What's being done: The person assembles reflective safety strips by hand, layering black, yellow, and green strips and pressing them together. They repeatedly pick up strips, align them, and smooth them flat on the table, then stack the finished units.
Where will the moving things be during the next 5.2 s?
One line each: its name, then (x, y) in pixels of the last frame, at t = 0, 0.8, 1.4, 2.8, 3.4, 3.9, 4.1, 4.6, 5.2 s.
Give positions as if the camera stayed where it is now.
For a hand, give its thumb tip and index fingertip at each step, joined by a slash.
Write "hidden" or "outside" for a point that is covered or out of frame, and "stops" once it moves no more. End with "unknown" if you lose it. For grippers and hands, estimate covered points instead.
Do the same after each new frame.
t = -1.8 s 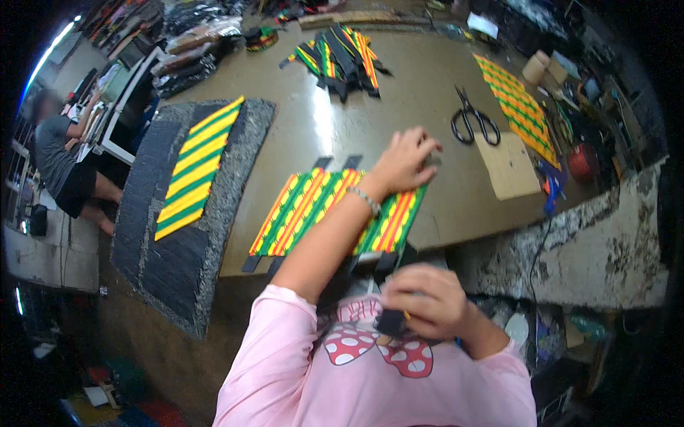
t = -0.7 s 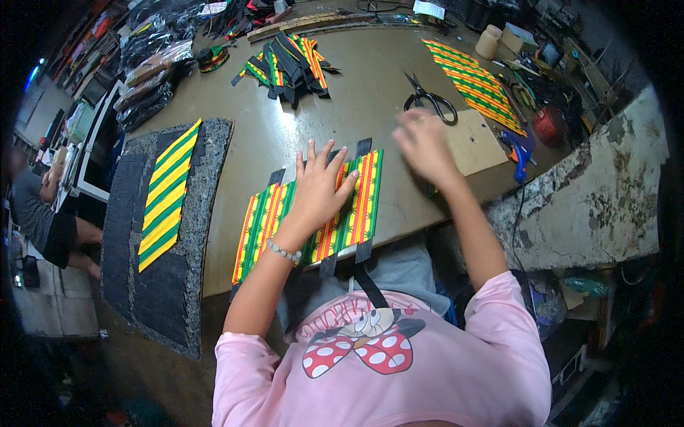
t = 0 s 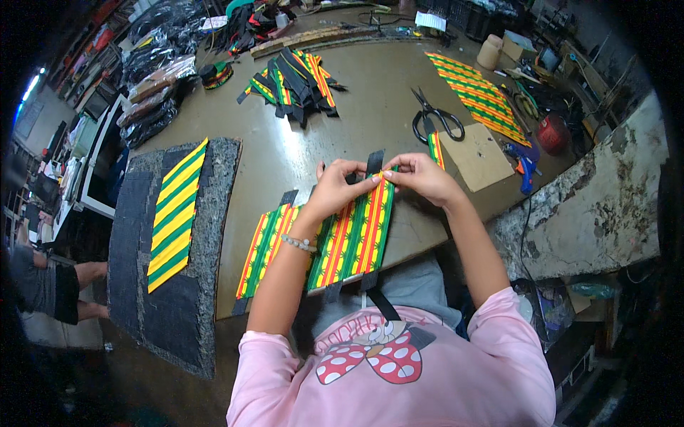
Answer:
green, yellow and red patterned strip panel: (326, 237) (318, 236) (310, 238) (303, 238) (304, 244) (318, 243) (314, 243) (317, 244) (323, 238)
patterned strip with black backing: (378, 224) (376, 225) (377, 224) (352, 321) (429, 164) (430, 158) stops
left hand: (379, 182)/(369, 175) (379, 178)/(369, 176) (375, 178)/(364, 177) (372, 177)/(361, 174) (354, 192)/(345, 174) (338, 183)/(321, 141) (341, 189)/(347, 172) (348, 181)/(343, 184) (348, 174)/(345, 178)
right hand: (383, 175)/(381, 174) (381, 171)/(382, 176) (378, 173)/(379, 178) (352, 343)/(338, 340) (423, 136)/(445, 115) (358, 177)/(356, 175) (357, 174)/(355, 173) (353, 172)/(352, 172) (347, 170)/(361, 175)

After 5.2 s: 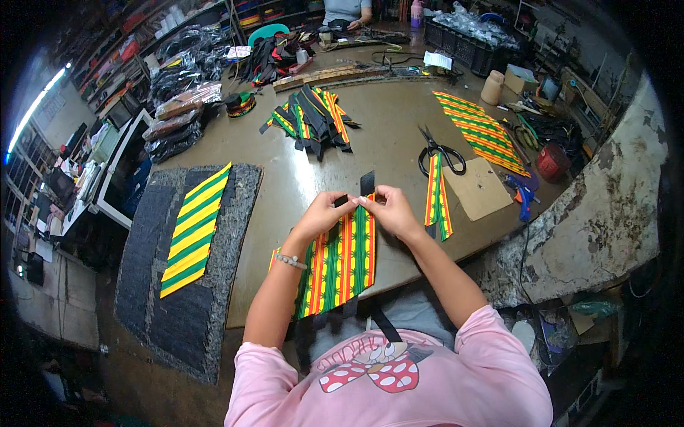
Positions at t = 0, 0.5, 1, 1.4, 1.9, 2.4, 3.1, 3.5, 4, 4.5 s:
green, yellow and red patterned strip panel: (333, 259) (335, 264) (330, 270) (327, 274) (325, 272) (308, 264) (303, 263) (303, 263) (313, 263) (317, 268)
patterned strip with black backing: (367, 243) (367, 247) (370, 256) (371, 257) (370, 255) (354, 321) (364, 393) (448, 162) (450, 198) (450, 198)
left hand: (359, 203)/(356, 208) (359, 206)/(356, 214) (363, 213)/(356, 214) (364, 220)/(360, 218) (362, 218)/(356, 215) (347, 205)/(342, 193) (355, 272)/(357, 245) (345, 263)/(342, 240) (343, 229)/(319, 205) (339, 209)/(336, 206)
right hand: (358, 200)/(371, 206) (360, 203)/(375, 207) (367, 214)/(377, 218) (368, 220)/(376, 221) (367, 213)/(372, 217) (359, 369)/(346, 357) (379, 398)/(359, 397) (485, 189)/(483, 176) (348, 207)/(349, 191) (348, 199)/(347, 200)

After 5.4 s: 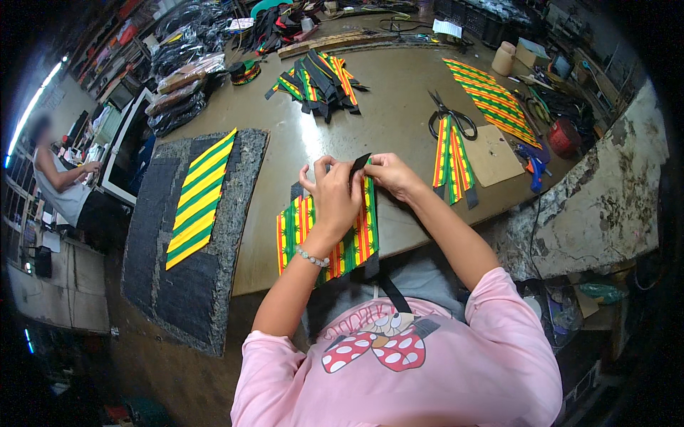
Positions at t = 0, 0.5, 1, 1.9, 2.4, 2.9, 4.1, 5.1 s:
green, yellow and red patterned strip panel: (329, 235) (325, 232) (318, 227) (318, 227) (318, 227) (317, 247) (351, 241) (364, 236)
patterned strip with black backing: (370, 213) (364, 246) (356, 192) (410, 164) (441, 162) (440, 153) stops
patterned strip with black backing: hidden hidden hidden (349, 197) (349, 197) (342, 223) (385, 224) (395, 215)
left hand: (360, 175)/(351, 166) (347, 166)/(337, 160) (350, 215)/(345, 193) (406, 214)/(404, 215) (401, 236)/(393, 229) (323, 175)/(311, 156) (370, 186)/(362, 191) (373, 172)/(371, 176)
right hand: (356, 167)/(355, 170) (351, 296)/(348, 290) (357, 201)/(359, 189) (402, 183)/(406, 164) (438, 173)/(446, 153) (336, 176)/(346, 172) (371, 177)/(381, 183) (377, 181)/(380, 175)

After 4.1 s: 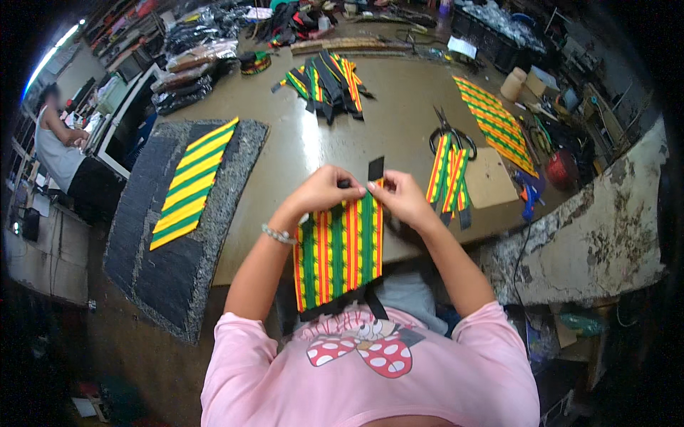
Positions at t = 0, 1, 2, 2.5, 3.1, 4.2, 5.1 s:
green, yellow and red patterned strip panel: (338, 246) (352, 242) (322, 213) (322, 213) (311, 222) (328, 236) (312, 230)
patterned strip with black backing: (374, 233) (383, 226) (355, 283) (447, 191) (450, 182) stops
patterned strip with black backing: hidden hidden (347, 178) (347, 178) (348, 222) (350, 255) (439, 188)
left hand: (363, 193)/(355, 197) (369, 179)/(366, 183) (362, 215)/(361, 188) (338, 188)/(324, 168) (333, 179)/(324, 156) (335, 176)/(322, 180) (324, 199)/(302, 171)
right hand: (366, 184)/(375, 191) (371, 190)/(374, 183) (357, 318)/(343, 306) (471, 143)/(489, 131) (340, 178)/(340, 166) (358, 300)/(346, 298) (321, 179)/(329, 163)

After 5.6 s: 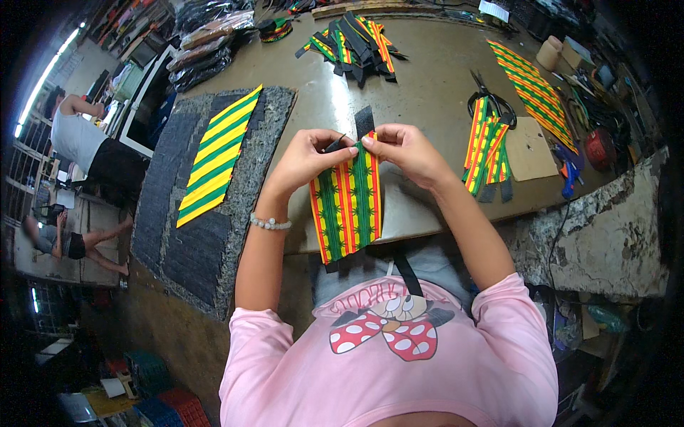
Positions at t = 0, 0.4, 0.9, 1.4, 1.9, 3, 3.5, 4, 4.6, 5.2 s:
green, yellow and red patterned strip panel: (346, 203) (368, 211) (402, 211) (404, 207) (371, 202) (357, 193) (362, 198) (402, 203) (429, 189) (378, 179)
patterned strip with black backing: (371, 192) (383, 195) (401, 202) (404, 200) (423, 304) hidden (497, 154) stops
patterned strip with black backing: hidden hidden hidden hidden (372, 190) (392, 173) (397, 184) (408, 191) (413, 193) (399, 279)
patterned strip with black backing: hidden hidden hidden hidden hidden hidden (378, 190) (392, 193) (399, 193) (375, 177)
left hand: (355, 153)/(352, 151) (367, 155)/(359, 152) (385, 158)/(382, 159) (396, 158)/(388, 157) (371, 141)/(363, 147) (360, 99)/(352, 124) (379, 140)/(374, 147) (393, 143)/(385, 152) (404, 145)/(397, 154) (374, 132)/(366, 139)
right hand: (363, 145)/(358, 142) (375, 147)/(373, 152) (397, 154)/(397, 147) (400, 156)/(402, 154) (450, 354)/(426, 345) (394, 131)/(394, 125) (388, 135)/(383, 135) (397, 139)/(397, 139) (414, 145)/(419, 139) (420, 353)/(410, 344)

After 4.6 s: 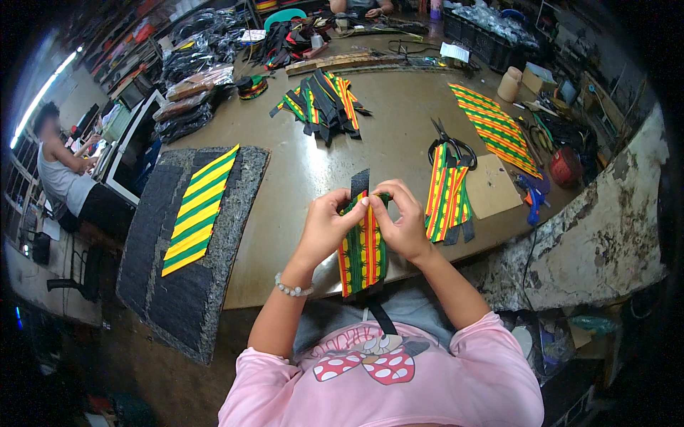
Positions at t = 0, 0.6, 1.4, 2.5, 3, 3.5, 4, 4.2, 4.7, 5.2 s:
green, yellow and red patterned strip panel: (363, 248) (337, 239) (330, 254) (350, 283) (373, 246) (372, 287) (359, 272) (339, 296) (303, 214) (306, 177)
patterned strip with black backing: (377, 243) (367, 322) (448, 193) stops
patterned strip with black backing: (362, 246) (344, 230) (346, 238) (369, 273) (391, 242) (389, 287) (375, 277) (359, 300) (311, 223) (277, 201)
left hand: (365, 201)/(360, 209) (341, 189)/(334, 195) (336, 205)/(332, 199) (355, 248)/(351, 239) (370, 213)/(368, 213) (383, 260)/(384, 261) (365, 257)/(366, 259) (345, 280)/(350, 282) (300, 176)/(310, 181) (287, 141)/(289, 136)
right hand: (373, 200)/(378, 195) (388, 384)/(376, 377) (344, 197)/(341, 195) (363, 237)/(366, 233) (377, 209)/(377, 211) (393, 261)/(395, 261) (375, 247)/(381, 253) (358, 267)/(359, 263) (317, 297)/(289, 266) outside/(309, 364)

